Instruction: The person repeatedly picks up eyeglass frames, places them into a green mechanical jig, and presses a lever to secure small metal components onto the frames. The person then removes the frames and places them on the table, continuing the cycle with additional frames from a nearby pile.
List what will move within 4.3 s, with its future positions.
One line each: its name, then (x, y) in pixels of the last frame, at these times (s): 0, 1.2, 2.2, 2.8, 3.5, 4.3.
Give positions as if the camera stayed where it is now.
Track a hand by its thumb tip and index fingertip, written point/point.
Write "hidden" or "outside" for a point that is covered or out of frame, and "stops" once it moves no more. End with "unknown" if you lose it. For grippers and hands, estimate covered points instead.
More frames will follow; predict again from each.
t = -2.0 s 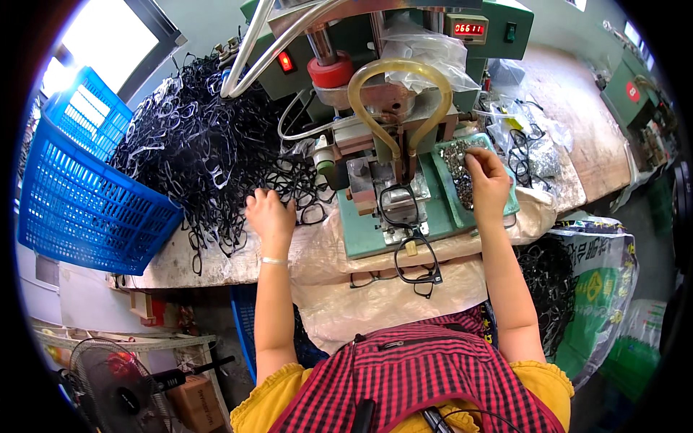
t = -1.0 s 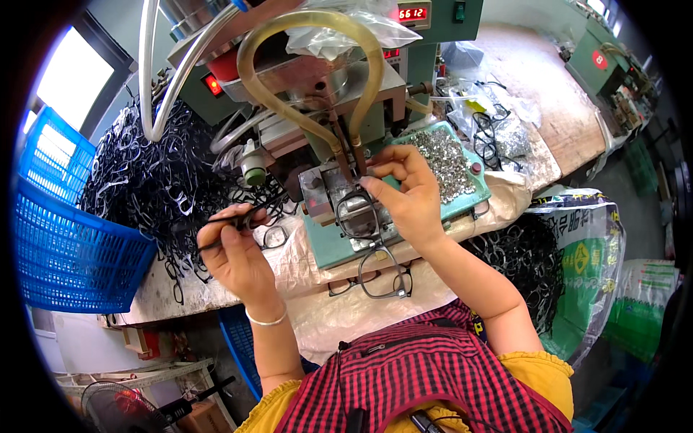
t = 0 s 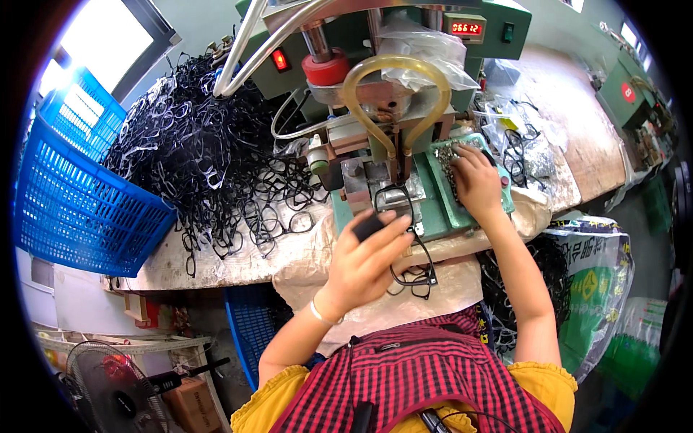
black eyeglass frame: (409, 236) (388, 290) stops
black eyeglass frame: (286, 224) (282, 216) (411, 233) stops
left hand: (399, 258)/(404, 240) (276, 207)/(274, 208) (408, 246)/(414, 237) (375, 282)/(374, 267) (303, 196)/(291, 192) (267, 195)/(267, 195)
right hand: (462, 171)/(459, 163) (421, 176)/(422, 165) (467, 183)/(471, 173) (474, 162)/(475, 153) (488, 187)/(488, 181) (400, 179)/(417, 142)

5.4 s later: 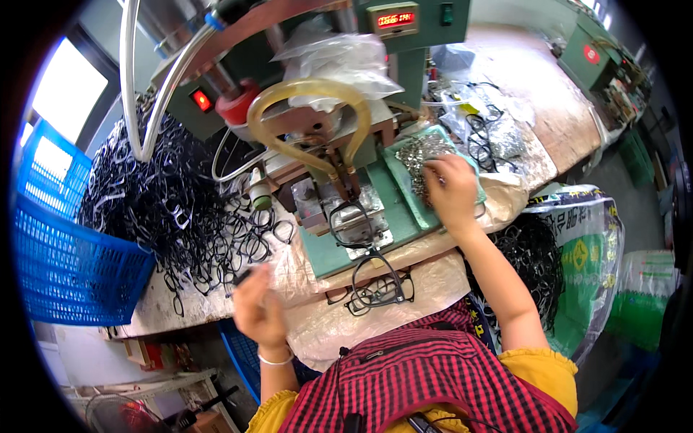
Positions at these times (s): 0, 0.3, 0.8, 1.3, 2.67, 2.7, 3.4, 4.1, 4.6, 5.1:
black eyeglass frame: hidden hidden (237, 238) (251, 230) (374, 247) (374, 247) (374, 247) hidden hidden hidden
black eyeglass frame: hidden hidden hidden hidden hidden hidden (220, 234) (244, 204) (375, 239) (374, 247)
left hand: (274, 286)/(273, 276) (238, 229)/(236, 225) (237, 230)/(236, 228) (236, 235)/(237, 223) (217, 253)/(214, 249) (215, 243)/(212, 238) (219, 233)/(220, 229) (225, 213)/(225, 199) (367, 261)/(374, 252) (246, 251)/(235, 240)
right hand: (429, 169)/(431, 165) (434, 156)/(434, 148) (439, 191)/(438, 182) (366, 190)/(375, 159) (433, 165)/(434, 159) (430, 165)/(430, 159) (415, 187)/(410, 178) (357, 196)/(368, 148) (434, 179)/(436, 172) (448, 175)/(448, 168)

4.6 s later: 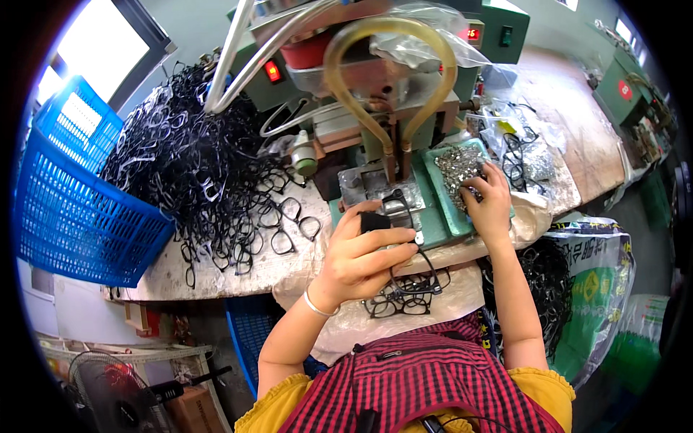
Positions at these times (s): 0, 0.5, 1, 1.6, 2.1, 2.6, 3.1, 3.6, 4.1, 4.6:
black eyeglass frame: (300, 218) (300, 218) (299, 223) (296, 223) (271, 179) (407, 240) (407, 247) (407, 247) (407, 247) hidden
black eyeglass frame: hidden hidden hidden hidden hidden (279, 229) (279, 229) (280, 226) (302, 230) (350, 315)
left hand: (401, 258)/(411, 250) (278, 233)/(270, 220) (296, 210)/(295, 212) (283, 222)/(286, 217) (267, 195)/(270, 177) (395, 265)/(408, 253) (242, 248)/(241, 241) (286, 231)/(279, 230) (308, 228)/(309, 222) (300, 258)/(325, 276)
right hand: (466, 191)/(469, 185) (482, 189)/(482, 182) (497, 202)/(499, 194) (411, 188)/(417, 166) (401, 192)/(408, 157) (467, 188)/(470, 184) (499, 183)/(495, 178) (488, 195)/(489, 187) (417, 186)/(418, 169) (400, 200)/(410, 163)

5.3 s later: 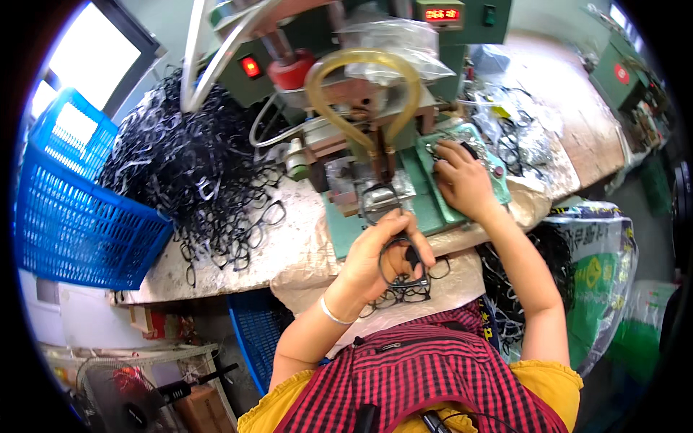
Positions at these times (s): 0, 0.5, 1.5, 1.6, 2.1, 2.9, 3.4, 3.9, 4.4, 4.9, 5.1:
black eyeglass frame: (264, 223) (260, 220) (277, 210) (251, 216) (394, 237) (400, 234) (400, 234) (400, 234) hidden hidden hidden
black eyeglass frame: hidden hidden hidden hidden (272, 212) (272, 212) (263, 214) (261, 222) (236, 212) (397, 230) (400, 231)
left hand: (396, 213)/(409, 230) (255, 225)/(242, 214) (257, 198)/(266, 200) (235, 205)/(252, 196) (398, 219)/(406, 233) (290, 259)/(298, 261) (278, 229)/(278, 220) (253, 213)/(254, 199) (261, 192)/(279, 169) (399, 219)/(412, 231) (402, 214)/(417, 230)
right hand: (443, 178)/(441, 167) (463, 147)/(461, 140) (400, 178)/(411, 146) (395, 176)/(406, 144) (446, 171)/(449, 153) (494, 168)/(492, 163) (476, 166)/(476, 158) (408, 170)/(410, 149) (394, 187)/(401, 146) (462, 179)/(467, 170) (446, 176)/(447, 170)

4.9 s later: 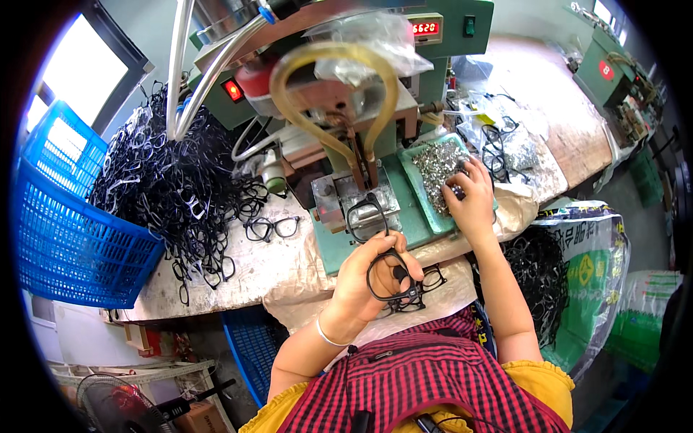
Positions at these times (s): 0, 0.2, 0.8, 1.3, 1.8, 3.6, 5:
black eyeglass frame: (272, 227) (272, 227) (271, 223) (265, 231) (251, 263) (390, 244) hidden
black eyeglass frame: hidden hidden hidden hidden (305, 260) (378, 290) (394, 259)
left hand: (384, 234)/(398, 245) (388, 228)/(403, 243) (276, 239)/(278, 228) (251, 238)/(251, 232) (231, 280)/(225, 268) (379, 279)/(397, 263) (386, 267)/(392, 252)
right hand: (447, 188)/(452, 179) (431, 186)/(432, 181) (435, 168)/(434, 163) (440, 195)/(436, 186) (383, 189)/(391, 161) (480, 208)/(481, 201) (448, 188)/(452, 182)

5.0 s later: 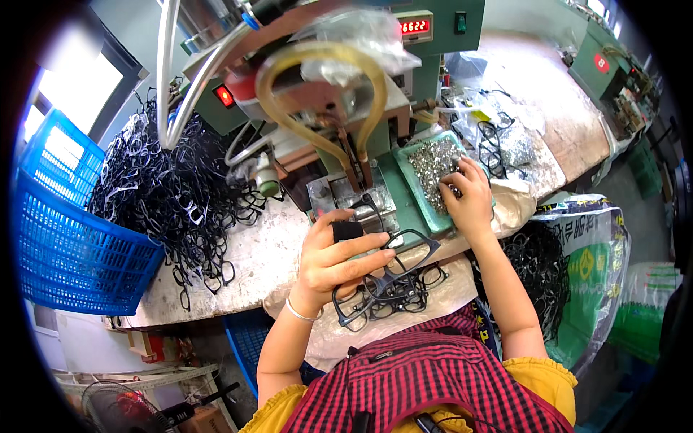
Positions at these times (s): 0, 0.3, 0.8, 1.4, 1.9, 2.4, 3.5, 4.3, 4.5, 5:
black eyeglass frame: hidden hidden hidden hidden (197, 220) (369, 241) (380, 249) (380, 249) (380, 249) hidden
black eyeglass frame: hidden hidden hidden hidden hidden hidden hidden (230, 228) (227, 230) (377, 250)
left hand: (382, 269)/(387, 254) (374, 270)/(388, 251) (236, 224)/(223, 223) (241, 223)/(228, 225) (202, 208)/(206, 215) (395, 292)/(403, 281) (232, 255)/(228, 247) (226, 227)/(231, 221) (208, 226)/(225, 222) (377, 232)/(389, 249)
right hand: (443, 186)/(446, 180) (426, 175)/(424, 165) (443, 158)/(442, 151) (417, 188)/(416, 178) (368, 192)/(374, 160) (434, 183)/(437, 169) (453, 180)/(453, 172) (377, 189)/(383, 162) (368, 195)/(375, 161) (436, 182)/(438, 168)

